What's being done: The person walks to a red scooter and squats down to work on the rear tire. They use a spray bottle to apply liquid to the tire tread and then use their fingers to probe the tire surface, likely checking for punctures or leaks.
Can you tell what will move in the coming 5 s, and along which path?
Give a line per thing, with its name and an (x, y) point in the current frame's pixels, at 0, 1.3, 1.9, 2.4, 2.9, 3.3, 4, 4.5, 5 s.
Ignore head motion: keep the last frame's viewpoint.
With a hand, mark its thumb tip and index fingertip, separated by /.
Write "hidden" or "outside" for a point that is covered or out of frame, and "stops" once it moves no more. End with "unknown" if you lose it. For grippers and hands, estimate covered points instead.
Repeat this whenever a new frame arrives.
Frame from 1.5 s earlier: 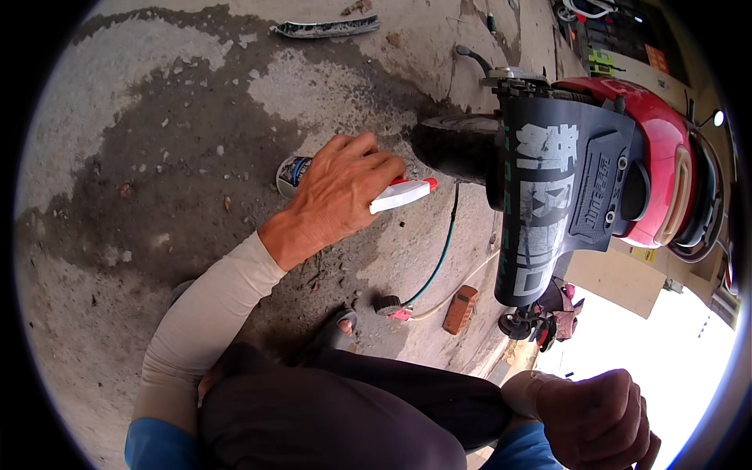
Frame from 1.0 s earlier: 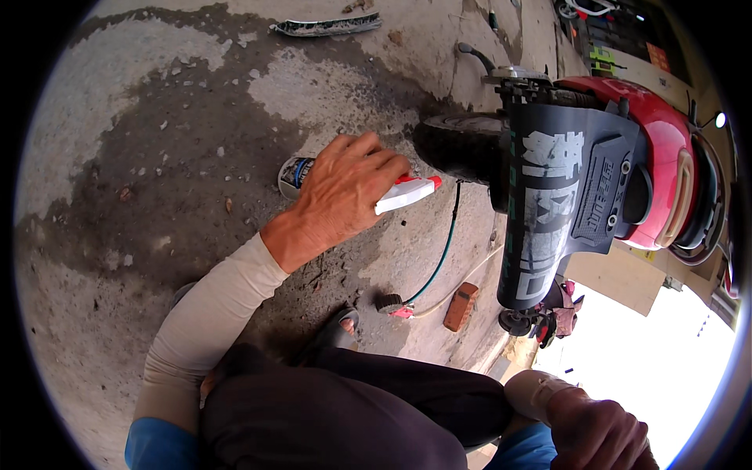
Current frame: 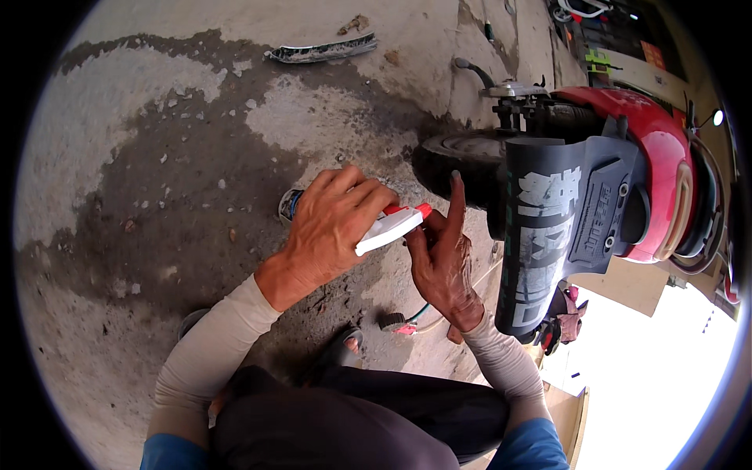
left hand: (382, 219)/(388, 203) (391, 221)/(393, 204) (392, 220)/(398, 201) (391, 223)/(393, 207) (386, 225)/(398, 204) (384, 227)/(397, 204) (397, 226)/(394, 209) (389, 229)/(393, 209) (385, 229)/(388, 210)
right hand: (411, 230)/(456, 180) (469, 220)/(478, 202) (470, 210)/(485, 193) (479, 227)/(492, 211) (463, 212)/(476, 194) (466, 214)/(486, 198) (471, 218)/(491, 196) (469, 212)/(489, 191) (471, 219)/(489, 198)

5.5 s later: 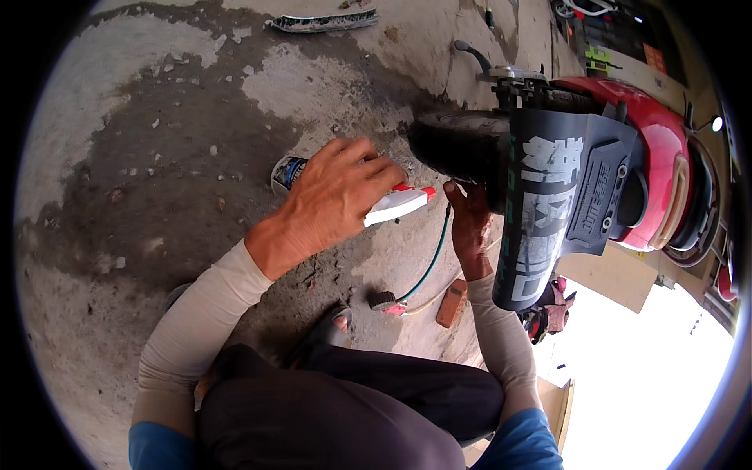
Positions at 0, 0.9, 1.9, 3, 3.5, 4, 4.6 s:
right hand: (451, 193)/(465, 173) (462, 189)/(488, 170) (463, 193)/(483, 177) (461, 192)/(471, 180) (458, 187)/(465, 174) (485, 192)/(494, 181) (469, 196)/(496, 179)

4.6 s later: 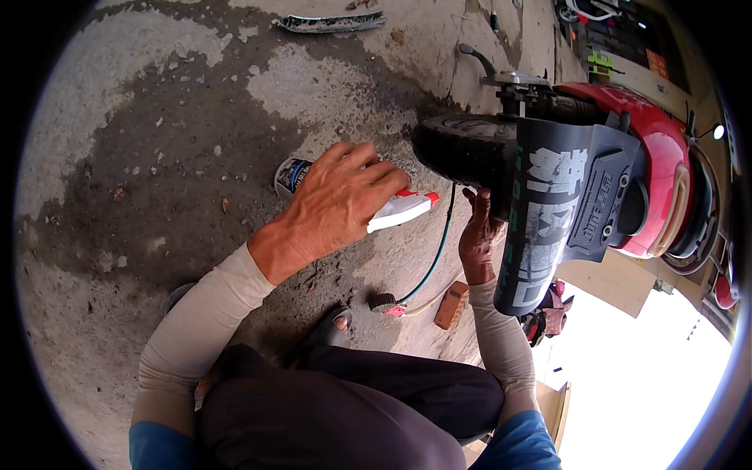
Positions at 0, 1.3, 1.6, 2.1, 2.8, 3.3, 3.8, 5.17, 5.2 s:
right hand: (472, 200)/(499, 183) (491, 205)/(508, 195) (488, 200)/(505, 191) (451, 179)/(459, 181) (463, 194)/(474, 177) (472, 191)/(486, 173) (450, 188)/(463, 172) (466, 192)/(479, 179) (468, 193)/(481, 180)

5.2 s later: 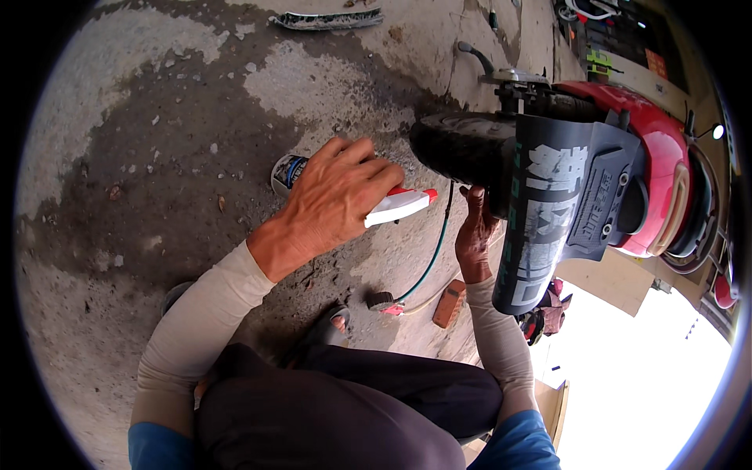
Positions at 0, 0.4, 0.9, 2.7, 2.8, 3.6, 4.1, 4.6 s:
right hand: (465, 191)/(478, 178) (447, 183)/(454, 172) (443, 187)/(453, 177) (432, 207)/(445, 194) (419, 226)/(427, 215) (509, 414)/(526, 465) (470, 429)/(491, 462) (401, 244)/(412, 226)

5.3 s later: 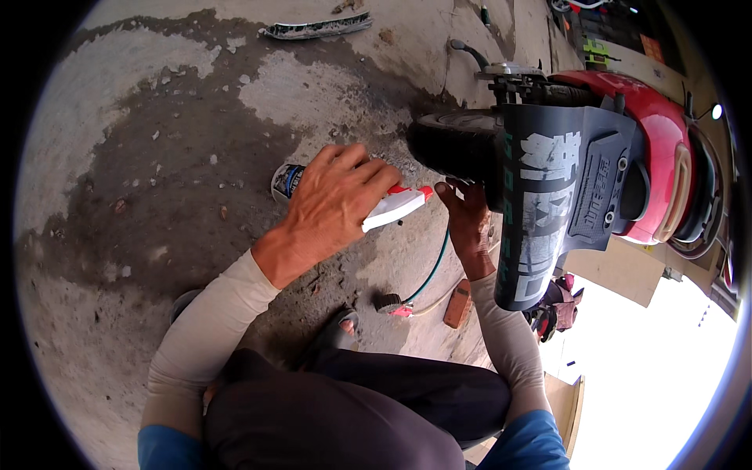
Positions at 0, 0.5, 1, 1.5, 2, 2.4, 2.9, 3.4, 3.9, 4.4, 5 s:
spray bottle with white and red trigger: (345, 195) (341, 196) (346, 193) (345, 196) (344, 197) (342, 196) (342, 193) (342, 192) (343, 208) (407, 265) (463, 320)
scooter rear wheel with black tire: (455, 145) (456, 144) (457, 144) (458, 145) (457, 145) (457, 144) (458, 145) (457, 144) (468, 138) stops
left hand: (380, 202)/(388, 181) (375, 205)/(381, 185) (384, 200)/(390, 177) (385, 204)/(387, 183) (383, 205)/(384, 185) (383, 201)/(388, 179) (378, 201)/(384, 180) (382, 199)/(382, 182) (388, 223)/(391, 183) (389, 280)/(402, 225) (368, 166)/(350, 117)
right hand: (440, 188)/(455, 171) (462, 191)/(475, 176) (478, 194)/(497, 173) (454, 190)/(467, 174) (466, 191)/(490, 173) (436, 186)/(452, 172) (440, 188)/(452, 176) (442, 187)/(451, 175) (381, 241)/(419, 186) (365, 282)/(381, 232) (470, 325)/(471, 324)

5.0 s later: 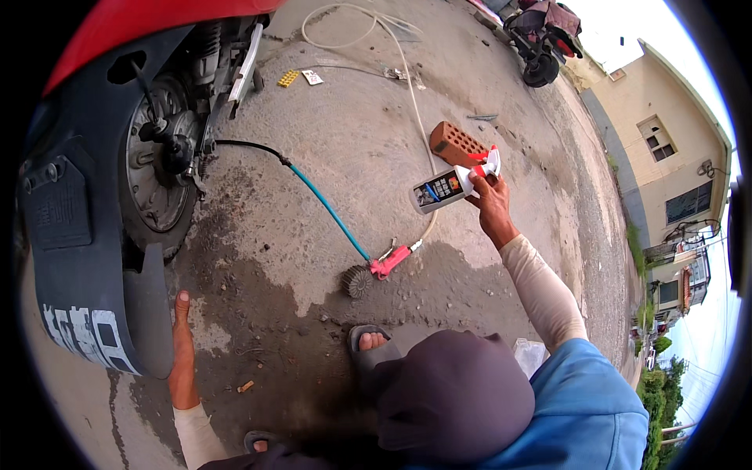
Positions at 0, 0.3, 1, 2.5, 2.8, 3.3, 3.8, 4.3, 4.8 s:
spray bottle with white and red trigger: (452, 186) (476, 135) (476, 130) hidden hidden hidden hidden hidden hidden
scooter rear wheel with black tire: (159, 164) (159, 164) (139, 168) (139, 162) (130, 165) (137, 165) (128, 167) (131, 164) (123, 174)
red tire inflator with gauge and blue hose: (382, 266) (382, 266) (382, 266) (407, 239) stops
left hand: (185, 296)/(159, 291) (159, 295)/(119, 289) (135, 260)/(92, 257) (145, 267)/(104, 267) (160, 282)/(121, 280) (142, 270)/(100, 273) (158, 281)/(123, 282) (141, 277)/(103, 279) (164, 284)/(129, 281)
right hand: (473, 172)/(478, 163) (485, 129)/(495, 128) (421, 199)/(434, 179) (380, 194)/(390, 185) (379, 196)/(389, 186) stops

